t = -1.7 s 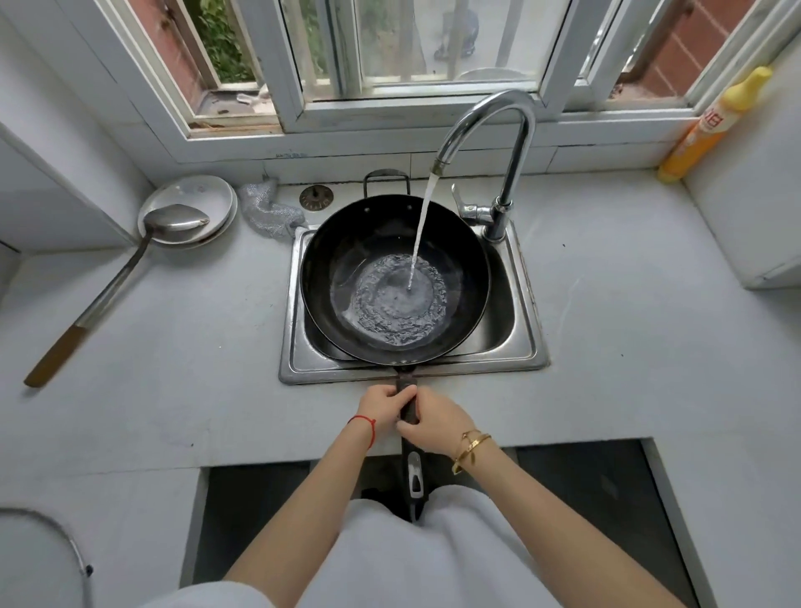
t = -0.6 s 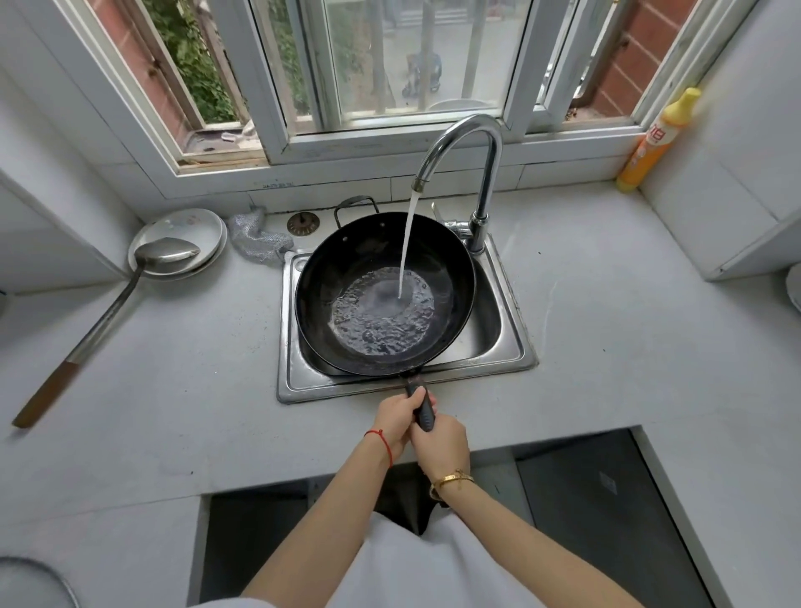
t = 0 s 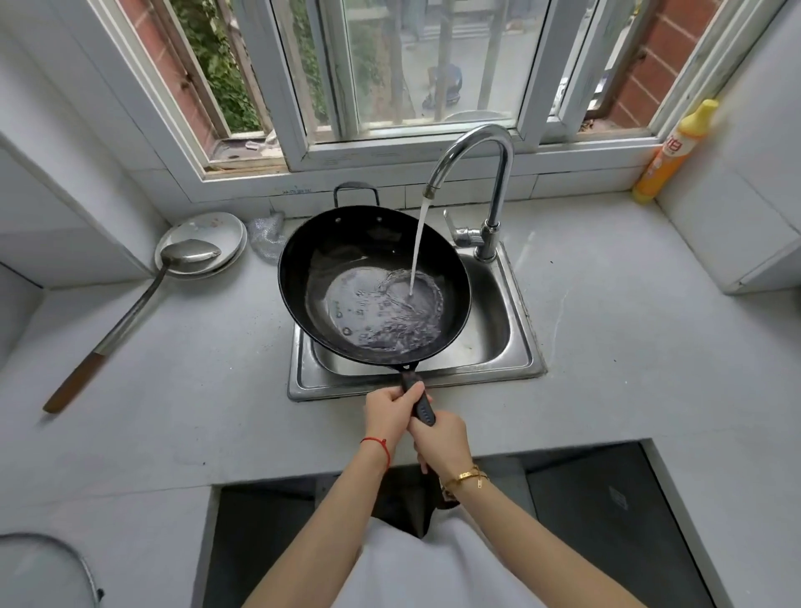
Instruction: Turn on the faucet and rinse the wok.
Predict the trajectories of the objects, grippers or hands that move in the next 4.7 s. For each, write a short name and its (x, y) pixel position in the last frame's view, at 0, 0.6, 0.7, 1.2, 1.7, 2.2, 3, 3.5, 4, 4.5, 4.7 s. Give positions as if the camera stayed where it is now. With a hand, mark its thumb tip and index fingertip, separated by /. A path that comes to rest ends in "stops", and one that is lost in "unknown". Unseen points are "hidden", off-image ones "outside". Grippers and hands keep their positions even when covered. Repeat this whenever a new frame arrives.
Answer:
black wok with long handle: (374, 287) (387, 288) (383, 286) (374, 287) (379, 279) (354, 274) (339, 258) (350, 255) (361, 256) (374, 253) (370, 259)
left hand: (423, 386)/(428, 399) (428, 387)/(437, 394) (429, 388)/(437, 395) (419, 374)/(421, 395) (424, 376)/(432, 386) (410, 377)/(402, 404) (393, 368)/(382, 398) (400, 365)/(390, 392) (412, 361)/(417, 375) (409, 367)/(419, 368) (413, 375)/(424, 374)
right hand: (408, 417)/(411, 437) (414, 420)/(413, 433) (416, 421)/(417, 435) (400, 407)/(405, 427) (413, 411)/(416, 423) (393, 413)/(406, 422) (376, 413)/(402, 421) (379, 404)/(408, 418) (380, 404)/(413, 415) (387, 395)/(416, 410) (400, 406)/(408, 419)

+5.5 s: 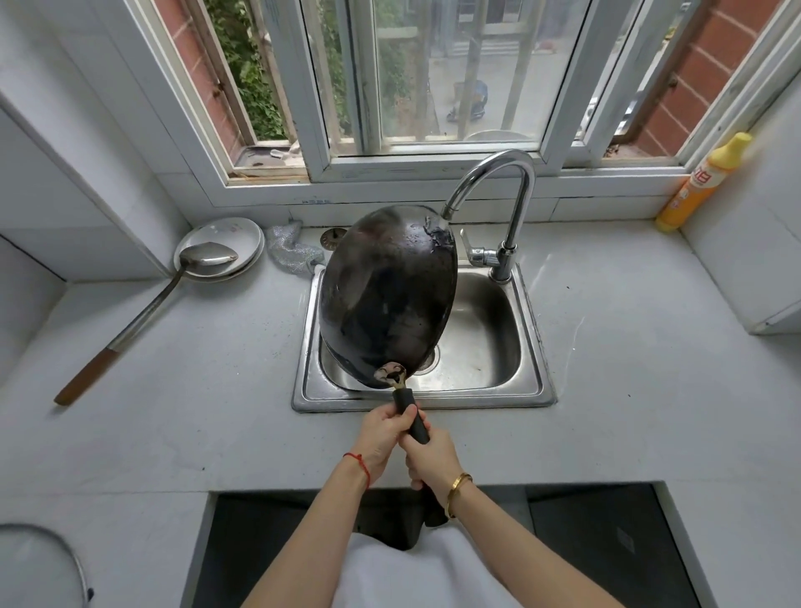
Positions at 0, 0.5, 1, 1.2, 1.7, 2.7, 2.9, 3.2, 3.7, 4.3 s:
black wok with long handle: (388, 295) (421, 285) (424, 277) (418, 274) (405, 270) (428, 278) (418, 271) (407, 281) (434, 297) (428, 279)
left hand: (417, 410)/(423, 412) (437, 395)/(440, 395) (438, 384)/(438, 384) (434, 379)/(432, 380) (421, 375)/(419, 379) (443, 388)/(444, 392) (435, 380)/(435, 383) (431, 389)/(432, 392) (453, 408)/(453, 411) (446, 383)/(446, 389)
right hand: (397, 431)/(403, 445) (414, 418)/(421, 433) (412, 410)/(423, 421) (409, 406)/(416, 419) (397, 404)/(406, 416) (417, 417)/(427, 431) (408, 409)/(420, 421) (406, 421)/(420, 432) (425, 437)/(438, 452) (417, 411)/(432, 425)

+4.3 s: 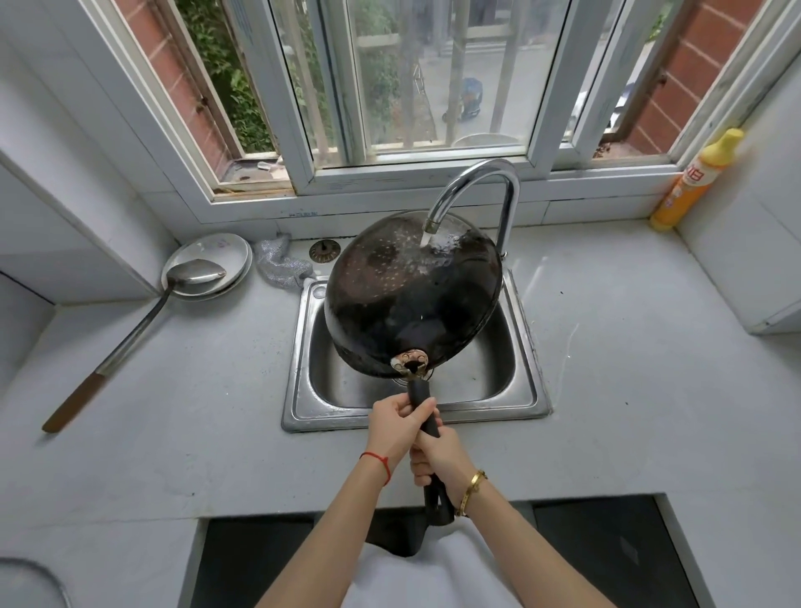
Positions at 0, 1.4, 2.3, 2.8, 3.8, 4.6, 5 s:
black wok with long handle: (413, 295) (413, 299) (396, 315) (397, 319) (420, 318) (391, 320) (373, 319)
left hand: (434, 401)/(434, 408) (436, 408)/(436, 416) (423, 427)/(425, 432) (426, 431)/(428, 434) (445, 429)/(445, 437) (424, 435)/(429, 439) (412, 432)/(420, 432)
right hand: (405, 431)/(419, 447) (407, 438)/(418, 456) (397, 458)/(408, 475) (400, 465)/(412, 480) (415, 458)/(428, 476) (398, 462)/(404, 479) (395, 460)/(398, 463)

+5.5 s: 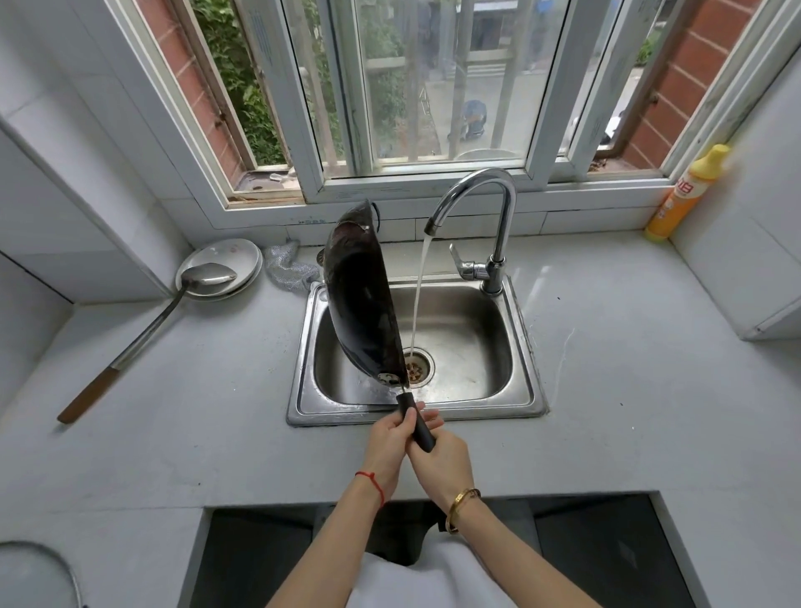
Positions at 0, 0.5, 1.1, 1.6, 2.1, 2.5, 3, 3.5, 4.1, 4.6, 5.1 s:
black wok with long handle: (365, 298) (392, 292) (390, 304) (382, 312) (386, 311) (387, 311) (395, 320) (385, 317) (395, 320) (394, 324) (394, 328)
left hand: (415, 411)/(429, 409) (451, 421)/(448, 405) (437, 421)/(440, 408) (425, 420)/(430, 414) (428, 430)/(435, 422) (431, 435)/(433, 423) (431, 429)/(436, 427) (430, 436)/(433, 427) (426, 439)/(429, 430) (421, 448)/(425, 438) (420, 454)/(423, 447)
right hand: (409, 436)/(409, 452) (425, 430)/(427, 425) (417, 439)/(418, 444) (404, 437)/(402, 442) (410, 439)/(405, 449) (408, 446)/(409, 453) (410, 447)/(408, 453) (412, 451)/(412, 458) (408, 451)/(404, 448) (401, 455)/(403, 455) (444, 426)/(450, 442)

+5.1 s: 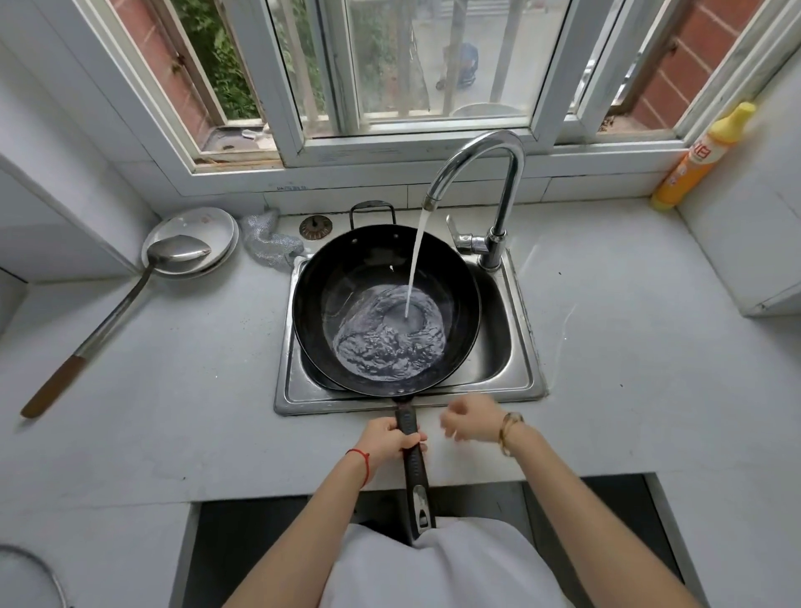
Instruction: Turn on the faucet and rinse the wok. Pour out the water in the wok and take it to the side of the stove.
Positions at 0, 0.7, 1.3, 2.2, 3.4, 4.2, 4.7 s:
left hand: (416, 442)/(419, 435) (418, 443)/(413, 437) (420, 443)/(415, 437) (419, 441)/(414, 436) (421, 434)/(428, 428) (420, 427)/(424, 423) (430, 420)/(437, 417)
right hand: (441, 415)/(447, 431) (452, 256)/(445, 221) (462, 258)/(455, 218) (439, 406)/(446, 412) (407, 445)/(407, 467) (400, 449)/(401, 464) (410, 436)/(411, 456)

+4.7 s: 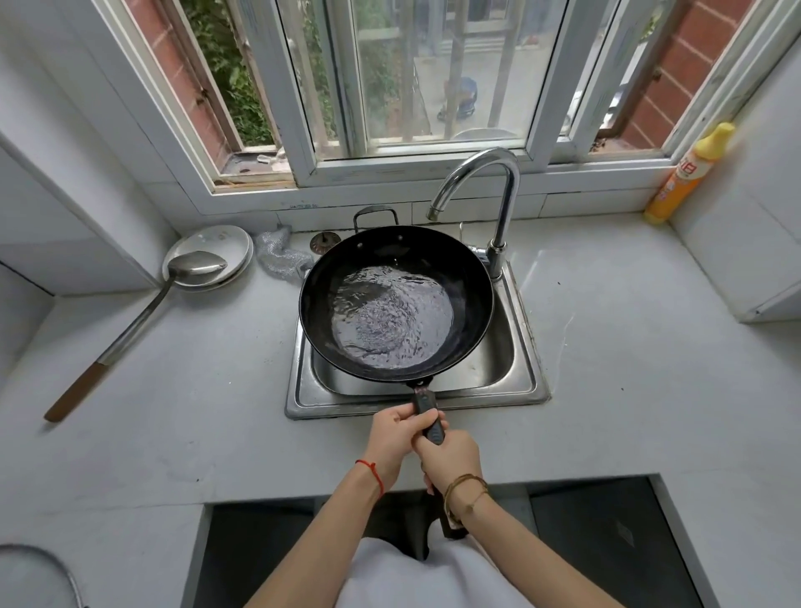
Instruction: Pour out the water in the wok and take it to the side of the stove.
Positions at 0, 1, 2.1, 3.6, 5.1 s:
black wok with long handle: (397, 303) (382, 298) (371, 283) (380, 270) (373, 257)
left hand: (437, 417)/(442, 415) (434, 423)/(427, 429) (404, 404)/(403, 410) (414, 401)/(414, 405) (418, 396)/(419, 403)
right hand: (417, 433)/(418, 452) (416, 455)/(421, 458) (379, 430)/(406, 451) (385, 431)/(395, 444) (393, 443)/(408, 448)

